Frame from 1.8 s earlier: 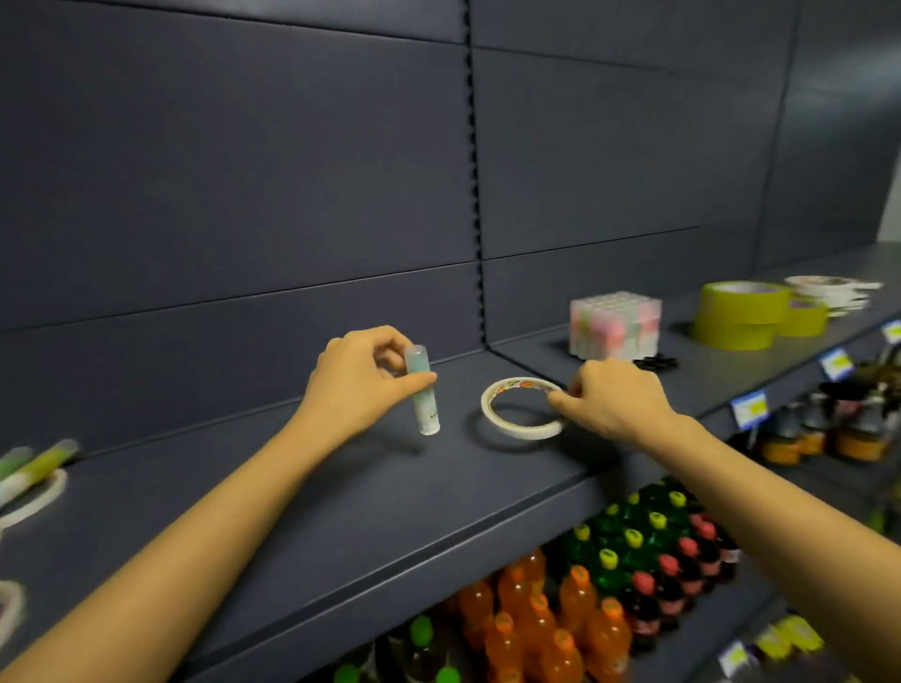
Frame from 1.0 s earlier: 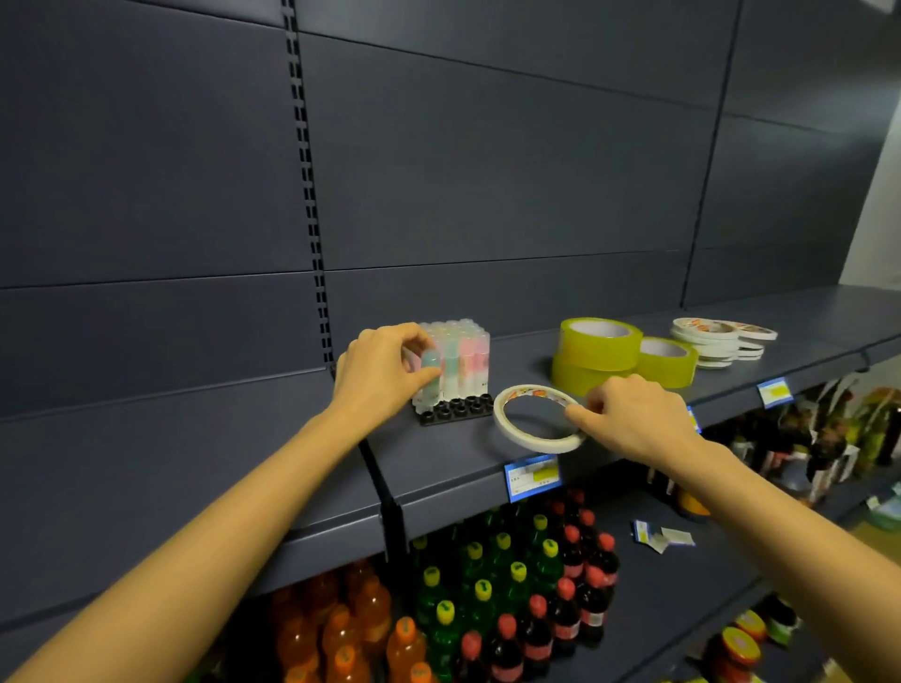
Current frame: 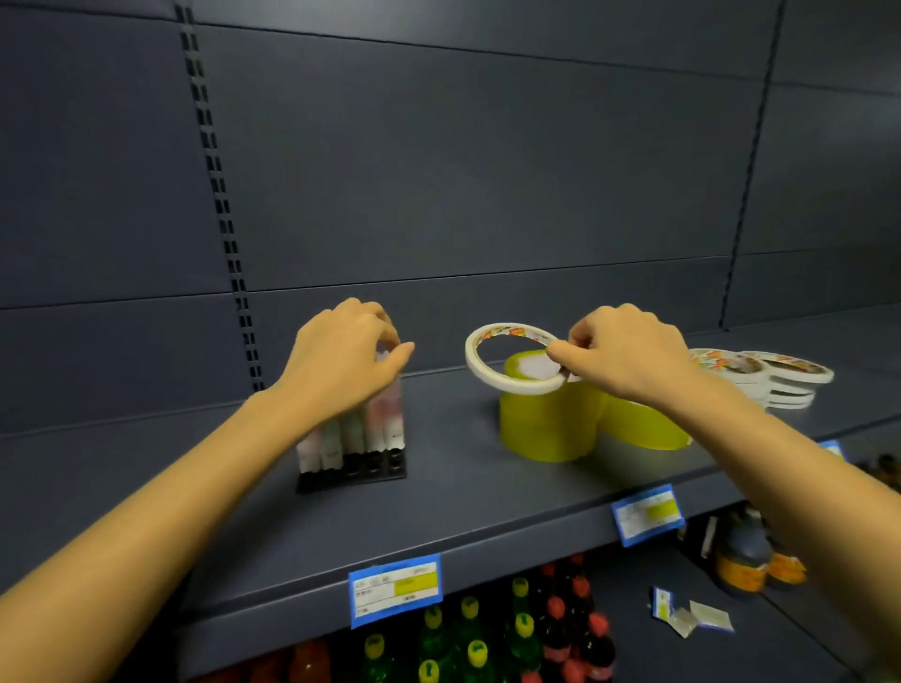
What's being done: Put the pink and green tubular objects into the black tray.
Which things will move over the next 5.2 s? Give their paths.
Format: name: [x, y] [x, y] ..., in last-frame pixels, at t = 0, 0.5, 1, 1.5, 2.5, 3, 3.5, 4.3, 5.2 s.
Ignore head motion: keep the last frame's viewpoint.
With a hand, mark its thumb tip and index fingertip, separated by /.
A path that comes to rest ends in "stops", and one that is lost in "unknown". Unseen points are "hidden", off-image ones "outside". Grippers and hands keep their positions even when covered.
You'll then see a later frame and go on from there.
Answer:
thin white tape roll: [517, 358] [709, 340] [712, 356] stops
pink glue stick: hidden hidden hidden hidden outside outside outside outside [33, 578]
left hand: [413, 334]/[397, 348] [583, 299]/[561, 308] [583, 336]/[561, 342] [309, 503]/[276, 503] unknown
right hand: [543, 336]/[567, 359] [737, 317]/[760, 340] [725, 319]/[746, 329] [465, 396]/[450, 389] outside outside outside outside outside/[48, 504]

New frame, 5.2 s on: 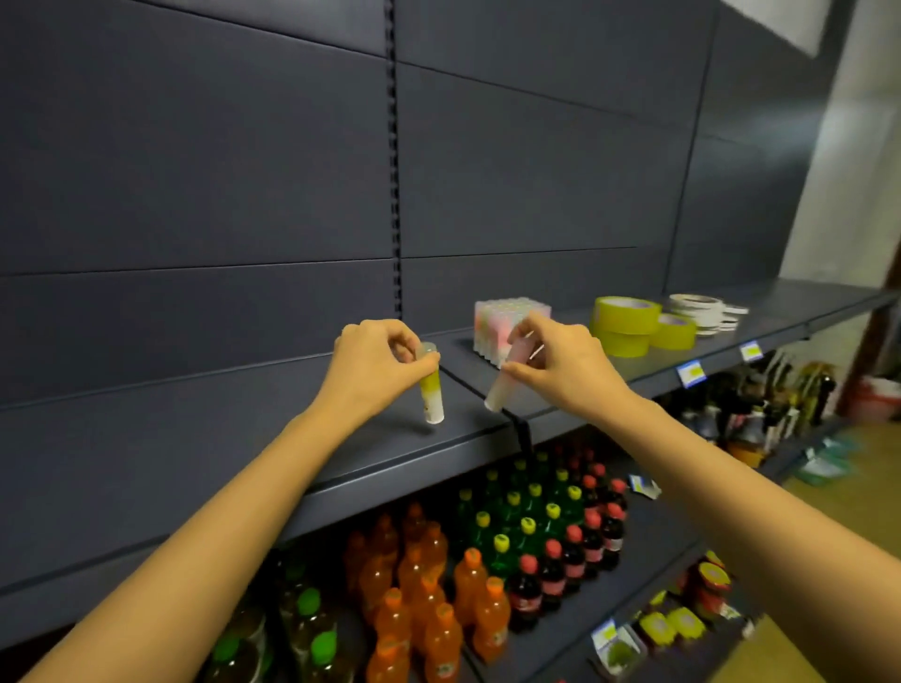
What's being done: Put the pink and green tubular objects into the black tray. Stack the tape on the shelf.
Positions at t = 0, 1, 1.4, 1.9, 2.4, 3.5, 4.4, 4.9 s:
yellow glue stick: [431, 386] [527, 338] [526, 341] [520, 337] stops
pink glue stick: [508, 375] [567, 325] [553, 326] [543, 336] hidden hidden hidden hidden
thin white tape roll: outside outside outside outside outside outside outside [30, 424]
left hand: [434, 354]/[421, 357] [538, 316]/[525, 315] [536, 317]/[523, 321] [506, 297]/[495, 284] [450, 343]/[426, 332] outside outside outside
right hand: [501, 363]/[512, 340] [568, 313]/[567, 303] [553, 315]/[559, 298] [541, 302]/[539, 307] [499, 319]/[479, 310] outside outside/[30, 419] [64, 392]/[104, 404]

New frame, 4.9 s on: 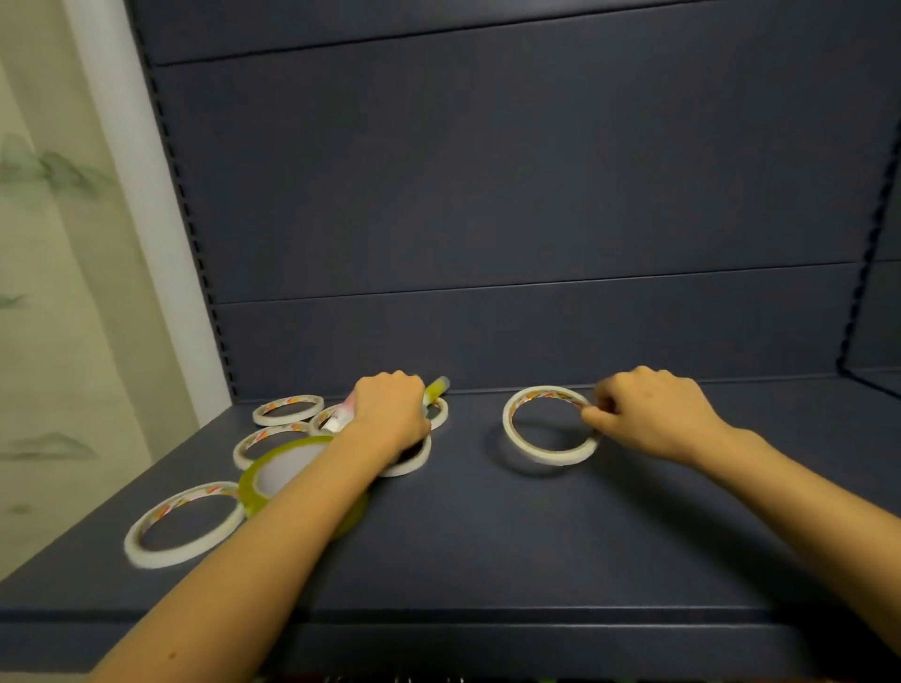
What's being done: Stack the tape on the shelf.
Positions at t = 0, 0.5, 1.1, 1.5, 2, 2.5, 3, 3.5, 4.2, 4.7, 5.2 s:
thin white tape roll: [550, 425] [667, 456] outside outside outside outside outside outside hidden hidden hidden
teal glue stick: [448, 402] [489, 386] outside outside outside outside outside outside outside outside hidden
left hand: [423, 401]/[407, 399] [514, 360]/[490, 357] outside outside outside outside outside outside outside outside outside
right hand: [574, 400]/[598, 416] [710, 432]/[739, 452] outside outside outside outside outside outside outside outside [842, 572]/[789, 547]

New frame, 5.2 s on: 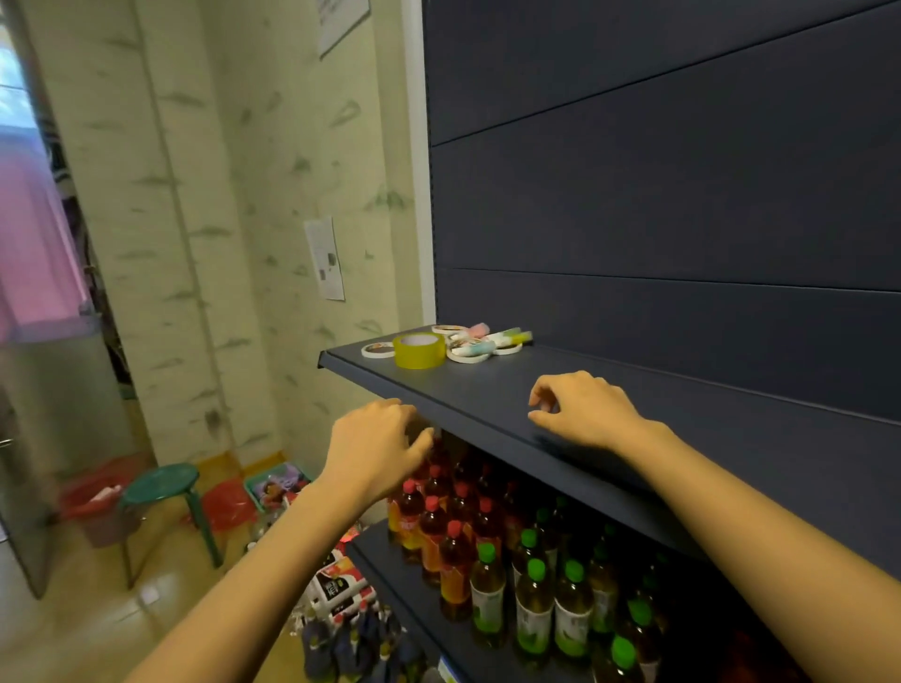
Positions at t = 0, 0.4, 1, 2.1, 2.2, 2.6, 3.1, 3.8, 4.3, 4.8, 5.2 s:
teal glue stick: [476, 348] [476, 348] [473, 335] [565, 352] [604, 369] outside outside outside outside hidden hidden
thin white tape roll: [469, 355] [469, 355] [469, 355] [530, 341] [559, 353] [778, 444] outside outside outside hidden hidden
left hand: [436, 418]/[421, 420] [420, 353]/[411, 357] [434, 313]/[436, 315] [531, 329]/[509, 327] [559, 340]/[532, 337] [750, 416]/[706, 416] [861, 451]/[824, 463] outside outside unknown
right hand: [527, 406]/[528, 400] [486, 343]/[490, 334] [474, 327]/[483, 324] [575, 329]/[587, 334] [616, 344]/[628, 349] outside outside outside unknown

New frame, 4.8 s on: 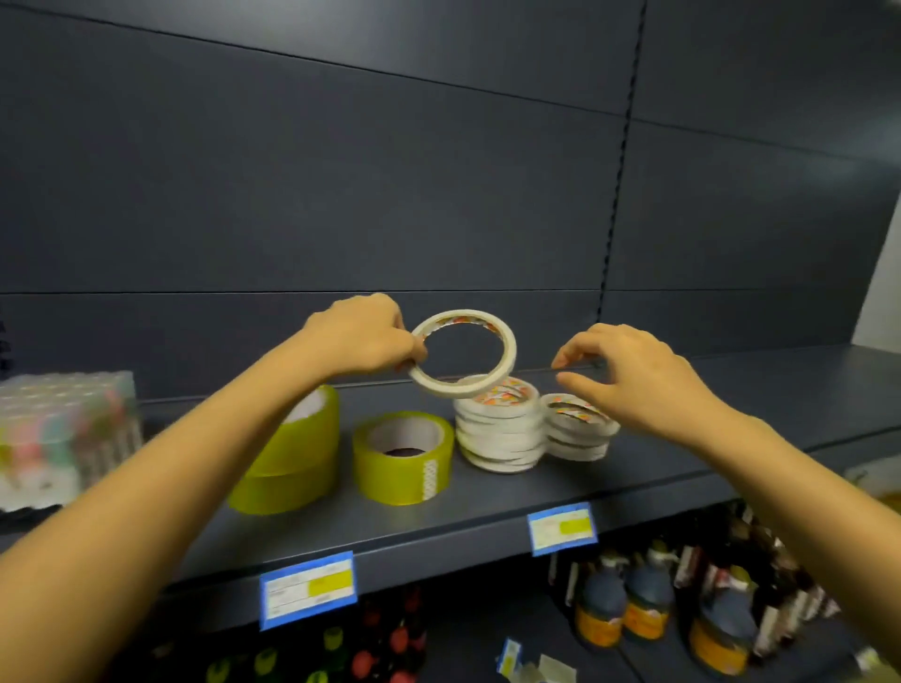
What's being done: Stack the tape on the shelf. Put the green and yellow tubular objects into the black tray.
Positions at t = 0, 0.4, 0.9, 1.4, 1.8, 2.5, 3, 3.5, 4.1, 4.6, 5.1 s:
thin white tape roll: [462, 352] [591, 383] [580, 413] stops
left hand: [423, 352]/[399, 373] [556, 365]/[549, 367] [491, 334]/[462, 336] outside outside unknown
right hand: [552, 371]/[548, 366] [666, 369]/[659, 370] [572, 368]/[565, 365] [174, 403]/[166, 391] outside outside outside outside outside outside outside

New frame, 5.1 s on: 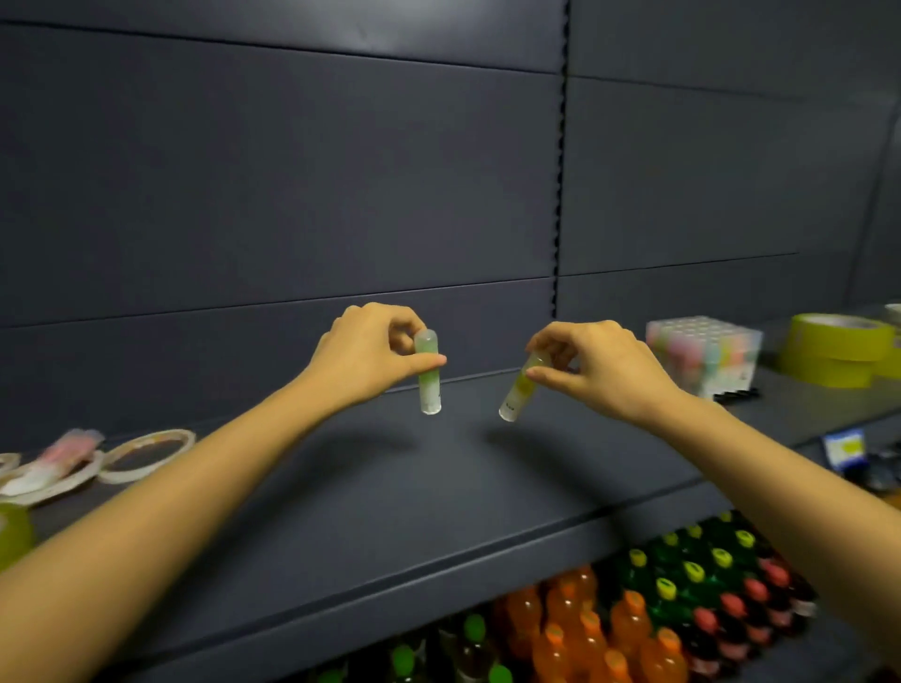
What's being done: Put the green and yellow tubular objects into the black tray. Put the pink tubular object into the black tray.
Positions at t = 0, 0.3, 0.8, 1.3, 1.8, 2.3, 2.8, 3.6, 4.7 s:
green glue stick: [428, 372] [630, 393] [809, 376] [793, 362] [810, 364] [866, 351] [866, 351] hidden hidden
yellow glue stick: [522, 387] [720, 408] [883, 387] [838, 351] [794, 360] [788, 364] [799, 352] hidden hidden
left hand: [449, 358]/[429, 349] [634, 373]/[614, 366] [786, 364]/[769, 345] [766, 356]/[748, 338] [754, 342]/[717, 332] [729, 340]/[699, 320] [661, 406]/[616, 399] outside outside
right hand: [524, 370]/[528, 351] [716, 385]/[717, 369] [875, 365]/[866, 350] [822, 340]/[810, 328] [763, 347]/[748, 329] [748, 339]/[737, 331] [722, 391]/[677, 354] [231, 598]/[190, 556] [53, 443]/[98, 442]

